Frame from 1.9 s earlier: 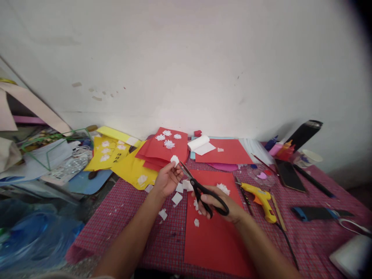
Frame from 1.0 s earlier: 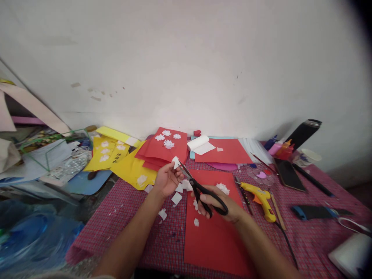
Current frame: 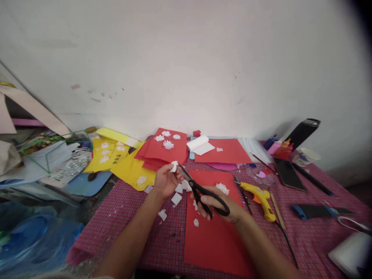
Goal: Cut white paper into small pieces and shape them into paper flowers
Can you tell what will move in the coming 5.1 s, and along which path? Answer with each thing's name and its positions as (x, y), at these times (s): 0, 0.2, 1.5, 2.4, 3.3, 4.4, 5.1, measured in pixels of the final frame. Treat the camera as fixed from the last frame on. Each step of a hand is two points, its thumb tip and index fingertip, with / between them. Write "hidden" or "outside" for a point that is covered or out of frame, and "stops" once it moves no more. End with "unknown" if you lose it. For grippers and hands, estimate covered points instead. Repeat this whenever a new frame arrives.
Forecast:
black-handled scissors: (196, 188) (196, 187) (196, 188) (205, 176) (214, 172) (211, 175) (197, 186)
small white paper piece: (174, 166) (174, 166) (174, 167) (183, 170) (185, 172) hidden (183, 177)
small white paper piece: (184, 184) (184, 184) (184, 184) (184, 184) (184, 184) (186, 179) (177, 166)
left hand: (174, 165)/(175, 169) (174, 165)/(176, 169) (175, 166)/(177, 169) (184, 170)/(184, 172) (186, 176)/(185, 169) (186, 182)/(188, 179) (177, 165)/(176, 165)
right hand: (201, 198)/(195, 200) (201, 198)/(196, 200) (201, 199)/(195, 201) (202, 185)/(200, 182) (207, 178)/(209, 172) (203, 182)/(205, 175) (200, 198)/(193, 195)

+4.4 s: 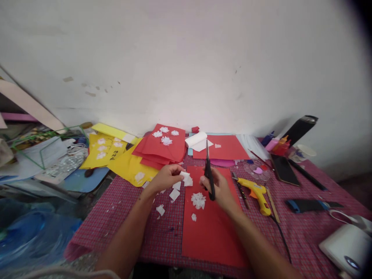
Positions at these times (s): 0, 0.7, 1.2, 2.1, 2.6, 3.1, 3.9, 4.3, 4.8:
black-handled scissors: (209, 170) (195, 181) (193, 183) (195, 179) (194, 181) (200, 173) (194, 181) stops
small white paper piece: (184, 175) (175, 162) (174, 160) (174, 160) (173, 160) (180, 165) (176, 163) stops
left hand: (184, 177)/(186, 175) (175, 161)/(174, 161) (174, 159)/(172, 159) (176, 162)/(174, 159) (176, 161)/(173, 159) (182, 166)/(179, 163) (176, 162)/(173, 162) (175, 163)/(172, 159) (175, 162)/(174, 159)
right hand: (201, 177)/(203, 171) (198, 194)/(191, 190) (195, 194)/(189, 194) (200, 189)/(191, 189) (198, 191)/(191, 192) (205, 184)/(194, 183) (197, 189)/(192, 191) stops

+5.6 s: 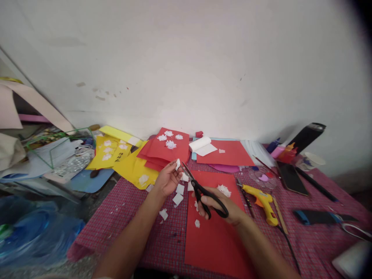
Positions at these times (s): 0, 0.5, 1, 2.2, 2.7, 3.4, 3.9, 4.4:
black-handled scissors: (197, 188) (197, 187) (198, 185) (198, 182) (206, 176) (197, 187) stops
small white paper piece: (178, 164) (178, 164) (180, 165) (186, 167) (183, 165) (179, 164) (179, 164) (181, 166)
left hand: (177, 164)/(177, 161) (178, 164)/(178, 162) (180, 165)/(179, 163) (188, 168)/(183, 161) (184, 166)/(179, 162) (178, 164)/(176, 163) stops
right hand: (202, 198)/(196, 198) (201, 197)/(196, 198) (202, 195)/(195, 196) (203, 189)/(196, 194) (209, 186)/(200, 186) (200, 196)/(196, 199) (201, 194)/(196, 197) (201, 193)/(193, 197)

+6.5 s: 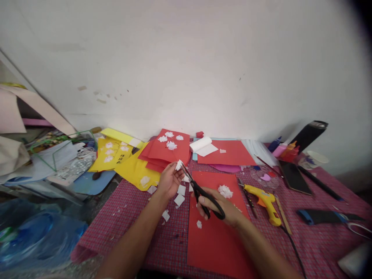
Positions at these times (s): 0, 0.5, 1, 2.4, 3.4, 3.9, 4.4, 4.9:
black-handled scissors: (196, 188) (198, 187) (196, 191) (200, 185) (209, 175) (211, 173) (211, 173) (205, 180)
small white paper piece: (191, 188) (191, 188) (191, 188) (191, 188) (191, 188) (191, 188) (196, 185) (190, 176)
left hand: (178, 164)/(177, 163) (178, 164)/(177, 163) (178, 164)/(177, 163) (185, 168)/(183, 164) (183, 176)/(188, 171) (191, 187)/(201, 178) (190, 187)/(201, 180) (189, 176)/(191, 175)
right hand: (200, 199)/(195, 200) (200, 197)/(196, 199) (198, 201)/(195, 202) (205, 195)/(200, 198) (211, 183)/(206, 187) (212, 182)/(207, 186) (212, 181)/(208, 185) (208, 191)/(202, 190)

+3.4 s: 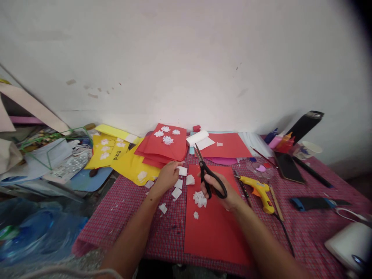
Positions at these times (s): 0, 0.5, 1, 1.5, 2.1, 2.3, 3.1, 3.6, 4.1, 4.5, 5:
black-handled scissors: (205, 168) (206, 166) (206, 166) (200, 173) (194, 181) (195, 180) (192, 183) (192, 184) (193, 181) (193, 180) (195, 178)
small white paper piece: (190, 180) (190, 180) (192, 178) (185, 170) (177, 163) (174, 161) (171, 162) (172, 161) (173, 162) (177, 162) (179, 164)
left hand: (180, 170)/(185, 165) (187, 180)/(197, 172) (187, 181)/(198, 173) (185, 169)/(187, 169) (179, 163)/(178, 162) (177, 161)/(175, 160) (172, 157)/(174, 159) (173, 157)/(175, 159) (173, 157)/(175, 161) (178, 161)/(179, 161) (182, 167)/(182, 163)
right hand: (206, 175)/(201, 180) (207, 175)/(203, 179) (207, 174)/(203, 178) (203, 183)/(198, 182) (196, 191)/(197, 194) (196, 191)/(197, 194) (198, 195)/(190, 194) (197, 195)/(191, 195) (198, 191)/(190, 192) (200, 188)/(190, 191) (204, 188)/(192, 189)

